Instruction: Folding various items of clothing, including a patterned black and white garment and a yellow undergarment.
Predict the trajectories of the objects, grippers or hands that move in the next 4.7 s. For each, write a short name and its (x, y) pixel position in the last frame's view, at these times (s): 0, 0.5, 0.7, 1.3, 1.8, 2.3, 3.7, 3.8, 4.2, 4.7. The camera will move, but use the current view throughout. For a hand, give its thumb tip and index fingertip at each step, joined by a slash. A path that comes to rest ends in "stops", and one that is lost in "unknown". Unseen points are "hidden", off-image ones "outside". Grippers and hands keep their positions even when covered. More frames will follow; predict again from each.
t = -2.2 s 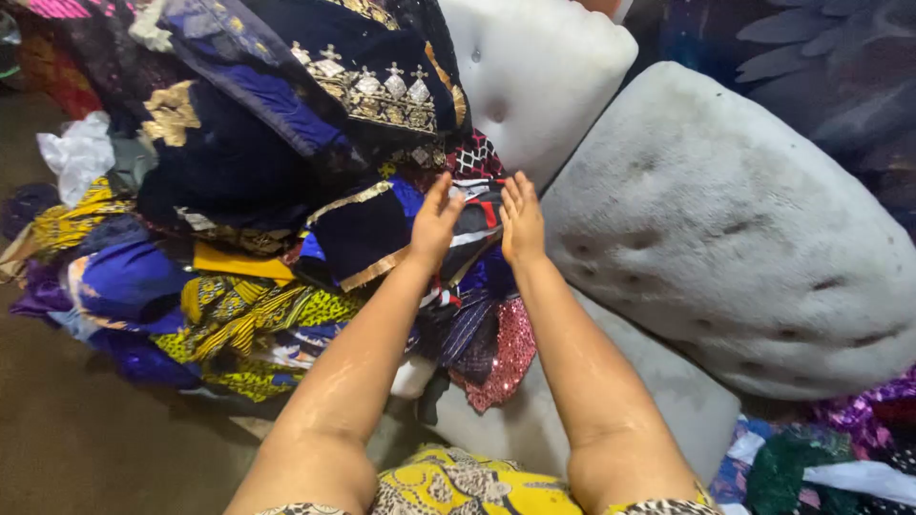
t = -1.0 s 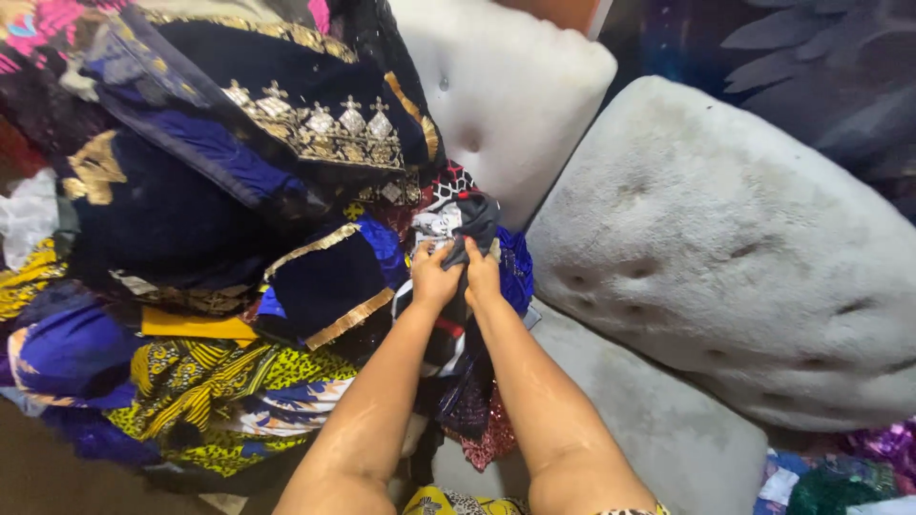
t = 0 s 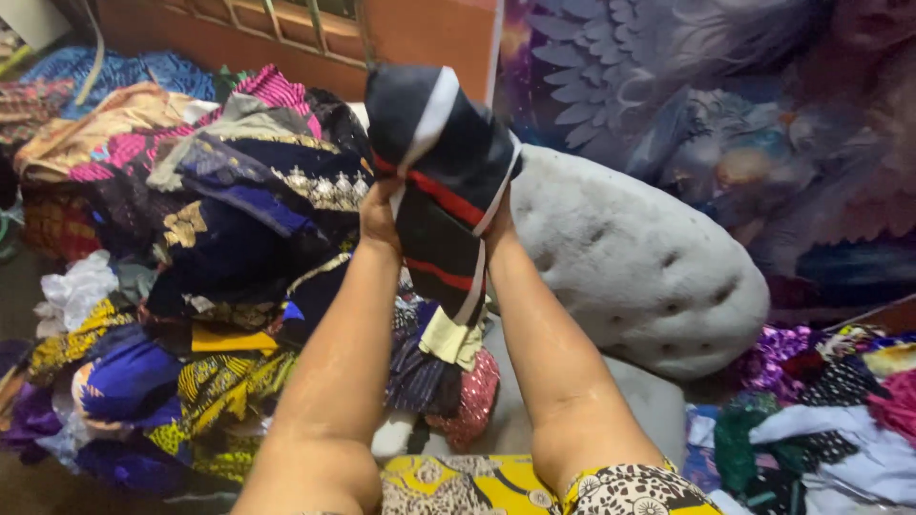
black garment with red and white stripes: (441, 179) (521, 208) (554, 234) (582, 262) (622, 276) (685, 249) (664, 258) (664, 255) (698, 281) (682, 298)
left hand: (397, 180)/(413, 159) (456, 161)/(432, 138) (529, 195)/(504, 137) (522, 183)/(553, 178) (584, 225)/(584, 202) (634, 257)/(658, 218) (586, 226)/(603, 206) (585, 223)/(594, 207) (623, 272)/(633, 266) (657, 269)/(628, 246)
right hand: (503, 172)/(474, 161) (587, 180)/(564, 168) (582, 196)/(587, 169) (692, 229)/(727, 191) (781, 227)/(817, 193) (698, 239)/(753, 178) (727, 272)/(745, 251) (756, 275)/(757, 258) (756, 262)/(716, 273) (737, 244)/(711, 227)

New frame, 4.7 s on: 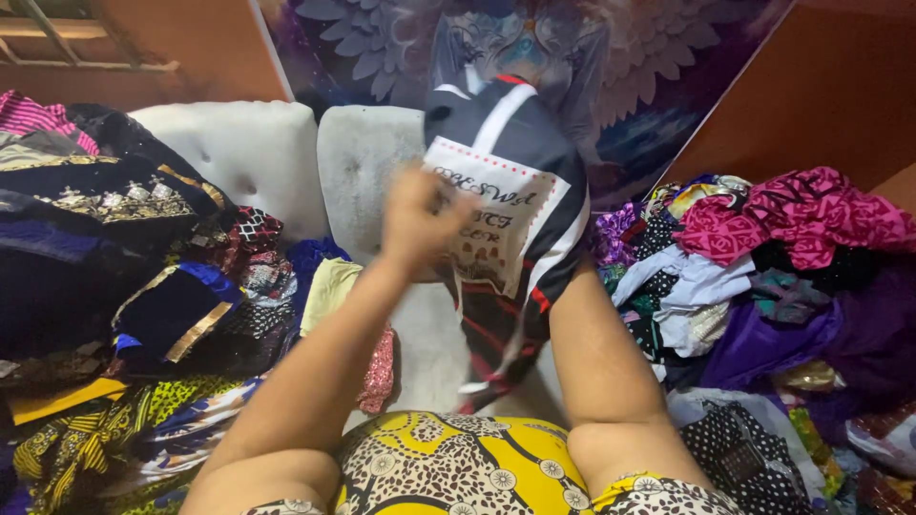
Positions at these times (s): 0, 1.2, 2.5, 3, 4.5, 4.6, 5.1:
black garment with red and white stripes: (504, 222) (467, 223) (477, 213) (474, 223) (474, 224) (479, 235) (454, 250)
left hand: (476, 204)/(449, 193) (473, 155)/(481, 138) outside outside (444, 197)/(458, 136) (452, 188)/(449, 188) (435, 215)/(426, 197)
right hand: (534, 164)/(514, 157) (511, 105)/(529, 75) outside (523, 133)/(509, 62) (554, 118)/(516, 115) (552, 112)/(512, 116) (504, 181)/(492, 177)

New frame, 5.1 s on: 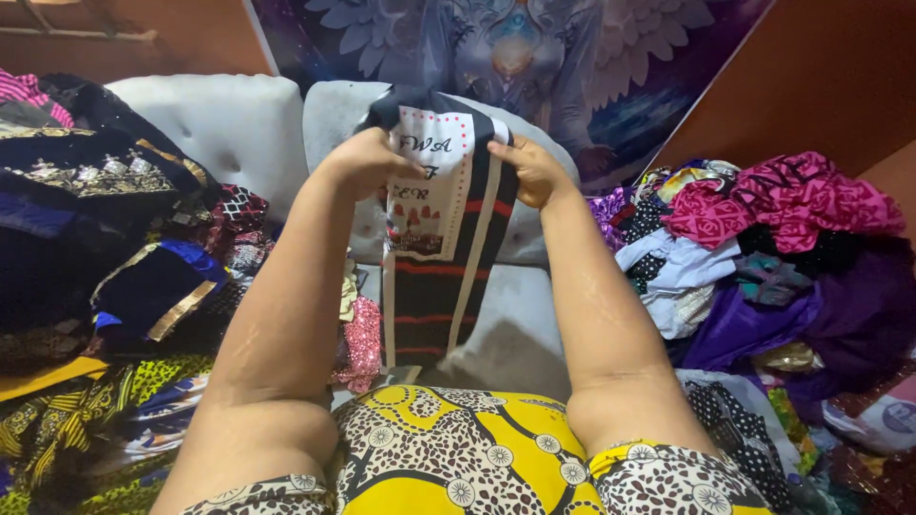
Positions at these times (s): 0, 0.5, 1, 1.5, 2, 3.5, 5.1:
black garment with red and white stripes: (441, 215) (439, 214) (435, 226) (453, 237) (442, 198) (468, 236) (500, 193)
left hand: (423, 178)/(414, 160) (412, 171)/(414, 147) (415, 189)/(410, 91) (381, 174)/(391, 159) (386, 101)/(396, 93) (423, 154)/(442, 145) (408, 309)/(414, 279)
right hand: (492, 145)/(479, 142) (497, 125)/(489, 119) (501, 159)/(524, 111) (518, 146)/(509, 126) (558, 95)/(559, 100) (539, 127)/(523, 121) outside

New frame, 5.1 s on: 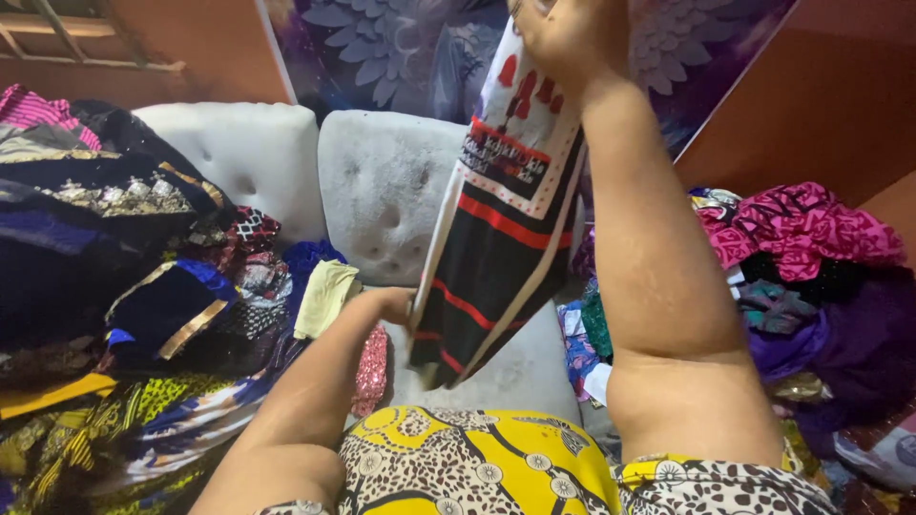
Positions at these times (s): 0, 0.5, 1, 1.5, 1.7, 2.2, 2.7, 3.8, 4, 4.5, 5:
black garment with red and white stripes: (501, 215) (477, 218) (428, 225) (443, 118) (433, 126) (448, 151) (436, 198) (448, 187) (437, 187) (431, 212) (430, 194)
left hand: (412, 329)/(417, 299) (484, 150)/(488, 141) (429, 91)/(433, 87) (363, 57)/(401, 53) (330, 105)/(355, 95) (373, 146)/(350, 124) (378, 121)/(382, 124) (406, 142)/(410, 156) (382, 120)/(379, 123) (415, 179)/(385, 116) (401, 205)/(421, 182)
right hand: outside/(530, 3) (429, 59)/(461, 55) (411, 232)/(466, 150) (469, 173)/(479, 147) (490, 138)/(476, 134) (502, 127)/(486, 112) (486, 122)/(493, 114) (474, 162)/(468, 148) (471, 148)/(469, 133) (454, 163)/(450, 151) (471, 145)/(472, 129)

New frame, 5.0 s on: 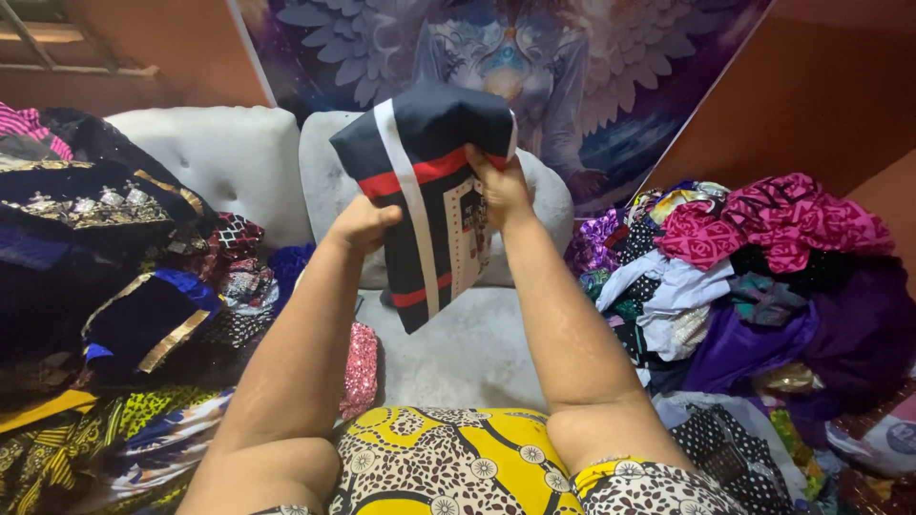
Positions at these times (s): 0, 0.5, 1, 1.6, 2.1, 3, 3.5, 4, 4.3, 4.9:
black garment with red and white stripes: (429, 197) (424, 193) (383, 126) (372, 132) (377, 165) (424, 176) (415, 181) (429, 208) (415, 199) (417, 185)
left hand: (400, 210)/(420, 185) (404, 157)/(427, 166) (385, 139)/(401, 138) (358, 125)/(388, 109) (361, 159)/(387, 141) (311, 160)/(338, 157) (389, 181)/(363, 158) (404, 229)/(388, 155) (378, 204)/(364, 170) (381, 164)/(337, 127)
right hand: (470, 147)/(471, 131) (461, 157)/(497, 123) (386, 223)/(447, 159) (406, 230)/(438, 190) (416, 199)/(413, 186) (470, 189)/(455, 175) (459, 156)/(453, 151) (465, 154)/(467, 155) (461, 212)/(468, 153) (451, 174)/(450, 157)

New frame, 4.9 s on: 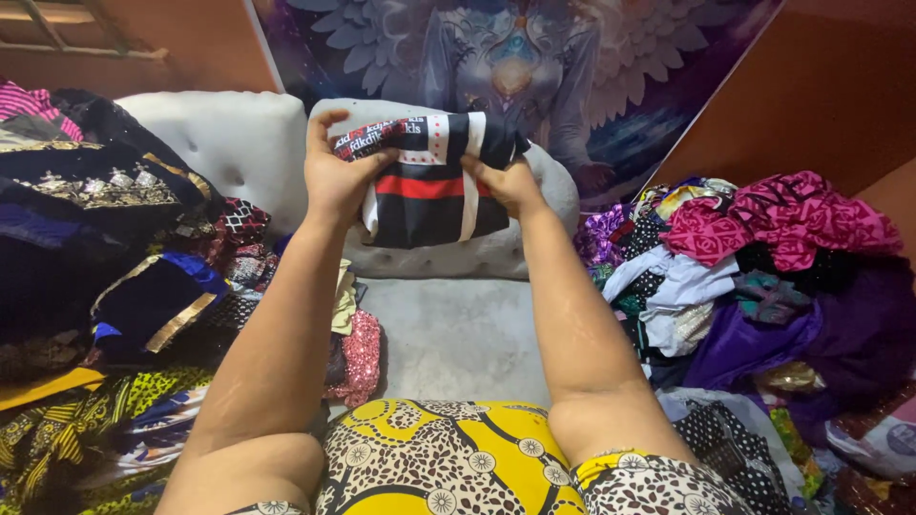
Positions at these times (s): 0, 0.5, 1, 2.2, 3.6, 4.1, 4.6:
black garment with red and white stripes: (429, 177) (432, 170) (426, 148) (379, 125) (369, 126) (419, 171) (434, 181)
left hand: (394, 155)/(351, 117) (399, 207)/(400, 172) (350, 177)/(371, 150) (311, 162)/(349, 127) (307, 158)/(346, 134) (363, 156)/(397, 142) (417, 221)/(428, 178)
right hand: (464, 166)/(463, 149) (481, 142)/(480, 128) (507, 130)/(486, 128) (485, 146)/(484, 135) (449, 167)/(447, 173) (441, 112)/(446, 130) (478, 112)/(486, 106)

